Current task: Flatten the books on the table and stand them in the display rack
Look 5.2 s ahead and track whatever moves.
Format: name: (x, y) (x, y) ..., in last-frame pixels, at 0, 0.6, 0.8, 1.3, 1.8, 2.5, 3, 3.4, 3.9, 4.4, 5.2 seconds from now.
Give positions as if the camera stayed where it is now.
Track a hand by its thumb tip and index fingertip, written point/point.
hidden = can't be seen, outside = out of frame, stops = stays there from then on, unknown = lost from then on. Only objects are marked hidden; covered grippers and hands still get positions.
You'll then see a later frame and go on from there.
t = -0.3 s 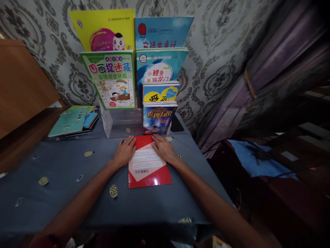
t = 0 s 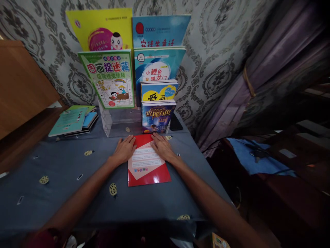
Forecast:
red picture puzzle book: (147, 158) (147, 158) (147, 158) (147, 158) (147, 158) (147, 158) (147, 158) (147, 158) (144, 162) (144, 178) (141, 198)
left hand: (135, 145)/(136, 138) (146, 144)/(147, 137) (146, 144)/(149, 138) (146, 144)/(151, 138) (149, 144)/(151, 138) (155, 142)/(158, 138) (155, 143)/(159, 138) (156, 147)/(158, 139) (152, 147)/(155, 140) (153, 161)/(157, 152) (155, 178)/(162, 174)
right hand: (151, 143)/(150, 135) (151, 143)/(150, 135) (151, 143)/(150, 135) (152, 143)/(151, 135) (153, 145)/(151, 137) (156, 156)/(152, 146) (155, 156)/(153, 146) (157, 164)/(152, 153) (155, 171)/(151, 158) (162, 230)/(152, 183) (161, 218)/(149, 211)

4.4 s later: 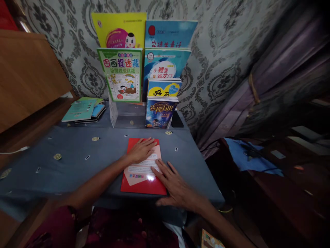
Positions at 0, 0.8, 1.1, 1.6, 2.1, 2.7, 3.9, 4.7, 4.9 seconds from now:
red picture puzzle book: (144, 164) (140, 176) (138, 163) (143, 131) (141, 146) stops
left hand: (153, 150)/(157, 144) (153, 163)/(160, 161) (135, 138)/(146, 155) (126, 130)/(132, 132) (131, 135)/(133, 137) (128, 138)/(128, 136) (132, 137)/(134, 134) (147, 136)/(151, 133) (147, 137)/(151, 133)
right hand: (155, 205)/(150, 168) (156, 190)/(146, 185) (157, 163)/(148, 160) (157, 135)/(154, 134) (153, 156)/(155, 155) (153, 155)/(154, 150) (148, 137)/(147, 130) (150, 136)/(147, 128) (150, 139)/(148, 131)

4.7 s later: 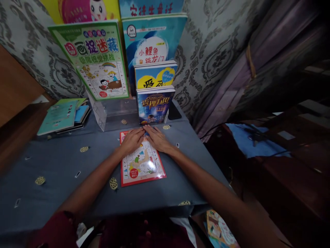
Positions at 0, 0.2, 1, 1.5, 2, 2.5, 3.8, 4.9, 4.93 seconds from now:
left hand: (143, 137)/(147, 131) (143, 137)/(147, 131) (148, 140)/(151, 134) (149, 144)/(153, 140) (149, 147)/(152, 141) (148, 142)/(153, 136) (149, 136)/(151, 129) (127, 137)/(129, 131) (127, 138)/(129, 132)
right hand: (146, 136)/(142, 127) (148, 139)/(143, 130) (153, 151)/(147, 144) (154, 147)/(151, 151) (159, 185)/(152, 164) (157, 172)/(151, 160) (156, 172)/(150, 161) (144, 135)/(140, 130) (144, 136)/(140, 130)

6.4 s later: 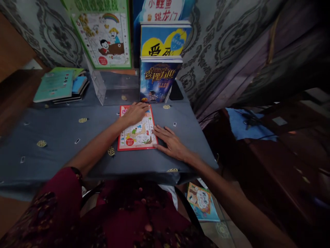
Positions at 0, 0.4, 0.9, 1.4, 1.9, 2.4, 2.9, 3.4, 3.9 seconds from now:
red picture puzzle book: (137, 127) (137, 127) (137, 127) (137, 127) (137, 127) (137, 127) (137, 127) (138, 126) (130, 123)
left hand: (144, 111)/(151, 108) (148, 133)/(156, 131) (144, 151)/(157, 148) (115, 157)/(128, 151) (117, 154)/(127, 152) (130, 132)/(136, 127) (127, 116)/(126, 110) (125, 112)/(126, 109) (118, 107)/(119, 103)
right hand: (153, 144)/(149, 131) (155, 148)/(156, 126) (155, 148)/(151, 134) (155, 148)/(151, 135) (131, 160)/(127, 137) (139, 131)/(135, 122) (145, 114)/(144, 107) (145, 114)/(145, 107) (141, 109)/(138, 107)

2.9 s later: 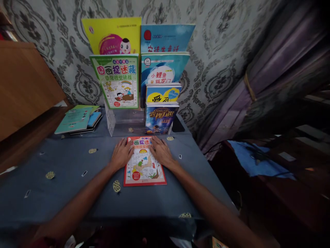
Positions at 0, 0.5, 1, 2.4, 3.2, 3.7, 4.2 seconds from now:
red picture puzzle book: (143, 160) (144, 159) (137, 157) (132, 150) (108, 57) (114, 66) (119, 79)
left hand: (133, 148)/(132, 141) (132, 144)/(132, 140) (126, 139)/(126, 136) (117, 135)/(123, 137) unknown
right hand: (150, 146)/(149, 139) (150, 146)/(149, 139) (146, 143)/(144, 140) (148, 144)/(142, 138) (132, 65)/(126, 59) (132, 71)/(129, 66) unknown

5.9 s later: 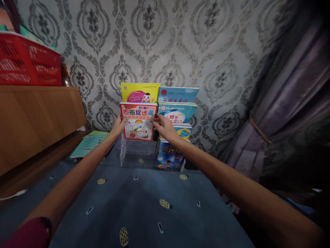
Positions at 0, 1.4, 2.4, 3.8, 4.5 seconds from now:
thin teal book: (87, 146) (89, 145) (112, 206) (143, 205) (142, 206)
left hand: (126, 117)/(126, 117) (87, 155)/(93, 148) (113, 238)/(125, 214) (144, 222)/(152, 210) (131, 181)/(136, 176)
right hand: (152, 123)/(150, 114) (150, 189)/(145, 182) (150, 190)/(144, 184) (149, 198)/(143, 189) (149, 187)/(146, 177)

